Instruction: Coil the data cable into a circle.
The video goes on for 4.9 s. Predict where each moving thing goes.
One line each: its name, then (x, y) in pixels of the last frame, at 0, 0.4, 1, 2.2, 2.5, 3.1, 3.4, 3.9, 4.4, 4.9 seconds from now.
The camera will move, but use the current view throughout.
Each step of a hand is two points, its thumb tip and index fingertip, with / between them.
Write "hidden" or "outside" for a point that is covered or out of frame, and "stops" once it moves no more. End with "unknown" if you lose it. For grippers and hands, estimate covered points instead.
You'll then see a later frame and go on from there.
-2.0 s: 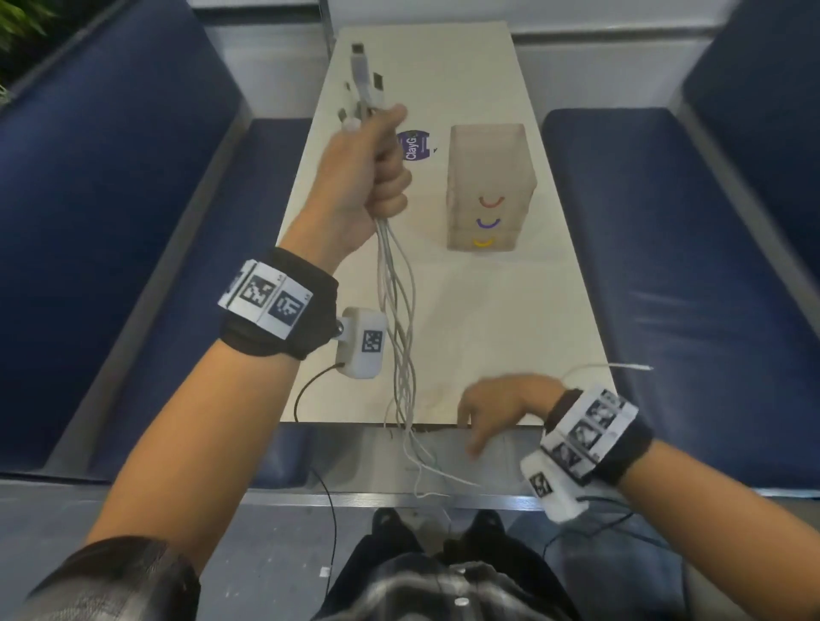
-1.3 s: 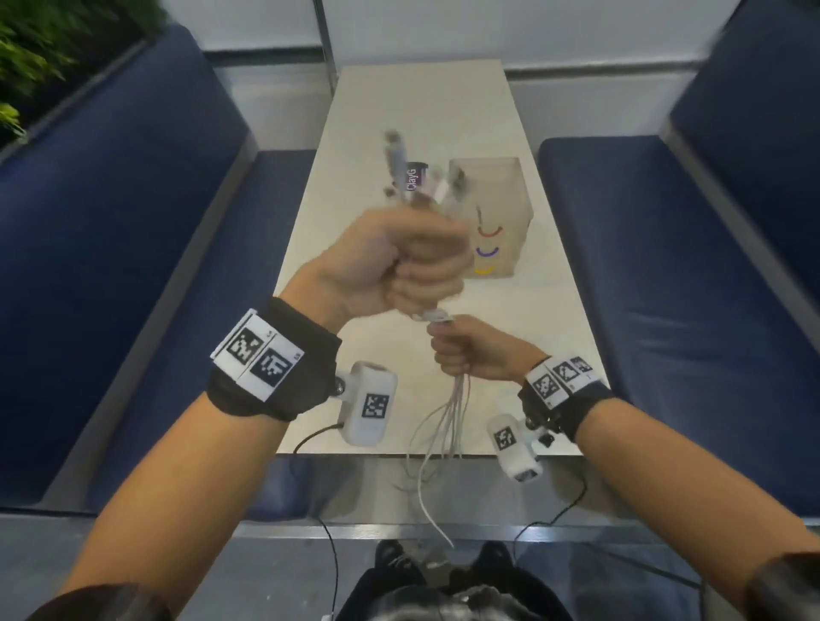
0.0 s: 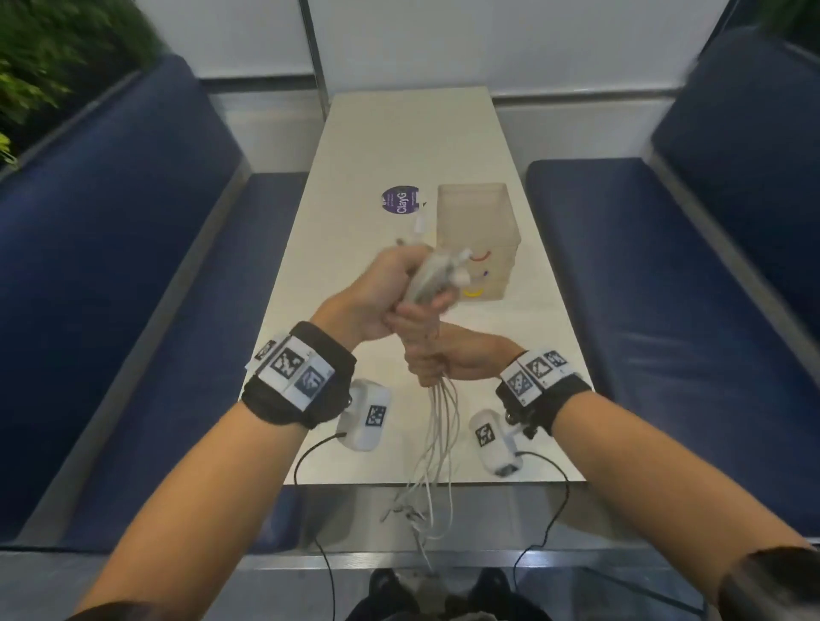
bundle of white data cables: (436, 352) (483, 366) (479, 333) (405, 300) (445, 319) (403, 306) (394, 284) (418, 343) (440, 355) (442, 358)
left hand: (441, 266)/(435, 300) (492, 343)/(461, 370) (443, 300)/(440, 341) (418, 225)/(444, 242) (459, 348)/(459, 356) (399, 238)/(418, 291) (393, 236)/(408, 244) (450, 312)/(445, 354) (454, 379)/(429, 391) (455, 377)/(448, 379)
right hand: (388, 347)/(406, 352) (429, 349)/(437, 357) (435, 302)/(430, 313) (388, 337)/(413, 352) (442, 329)/(447, 345) (405, 271)/(405, 282) (404, 307)/(411, 334) (424, 340)/(421, 350) (434, 251)/(398, 346) (395, 325)/(403, 364)

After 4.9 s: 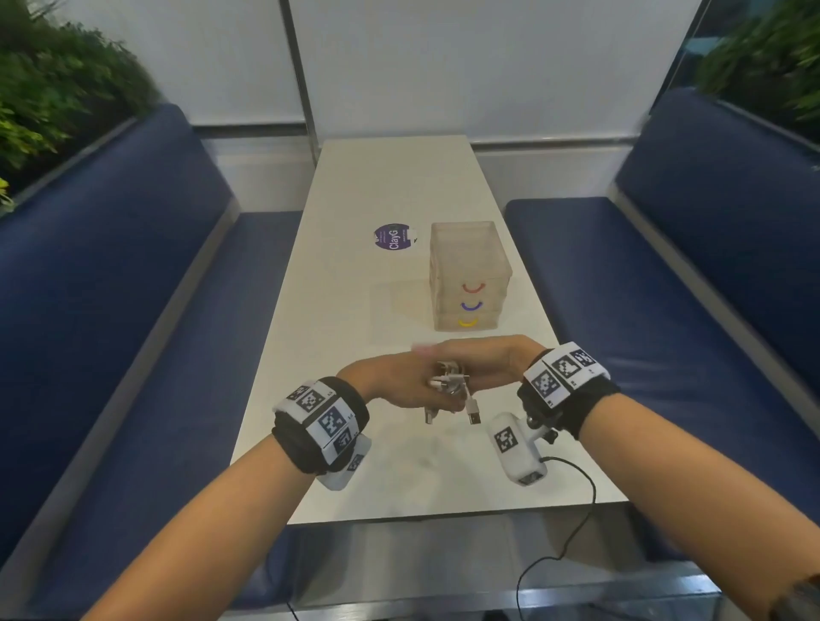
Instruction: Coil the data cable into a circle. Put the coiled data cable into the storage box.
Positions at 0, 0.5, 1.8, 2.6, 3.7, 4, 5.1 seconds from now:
bundle of white data cables: (450, 385) (458, 372) (446, 326) (442, 334) (429, 331) (441, 318) (493, 309)
translucent drawer with red handle: (473, 284) (473, 284) (473, 284) (473, 284) (475, 282) (480, 292) (495, 320)
left hand: (463, 404)/(456, 406) (456, 403)/(459, 370) (463, 315)/(408, 296) (472, 340)/(458, 335) (452, 327)/(449, 329) (464, 315)/(459, 320) (486, 277)/(472, 290)
right hand: (405, 354)/(410, 393) (439, 388)/(425, 385) (434, 357)/(429, 328) (432, 369)/(421, 355) (466, 286)/(467, 294) (473, 302)/(470, 303) (480, 338)/(479, 328)

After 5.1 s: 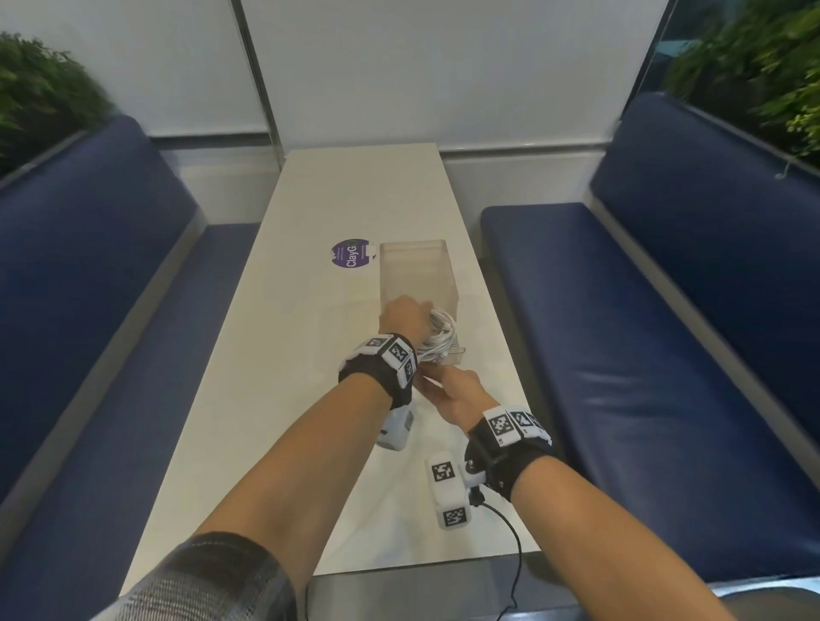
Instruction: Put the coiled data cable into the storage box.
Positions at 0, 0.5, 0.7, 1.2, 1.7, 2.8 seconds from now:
bundle of white data cables: (438, 337) (439, 341) (440, 337) (442, 326) (432, 324) (420, 309)
left hand: (428, 303)/(417, 316) (447, 302)/(434, 301) (457, 360)/(444, 333) (433, 340)/(437, 309) (437, 334)/(442, 337) (463, 340)/(439, 356)

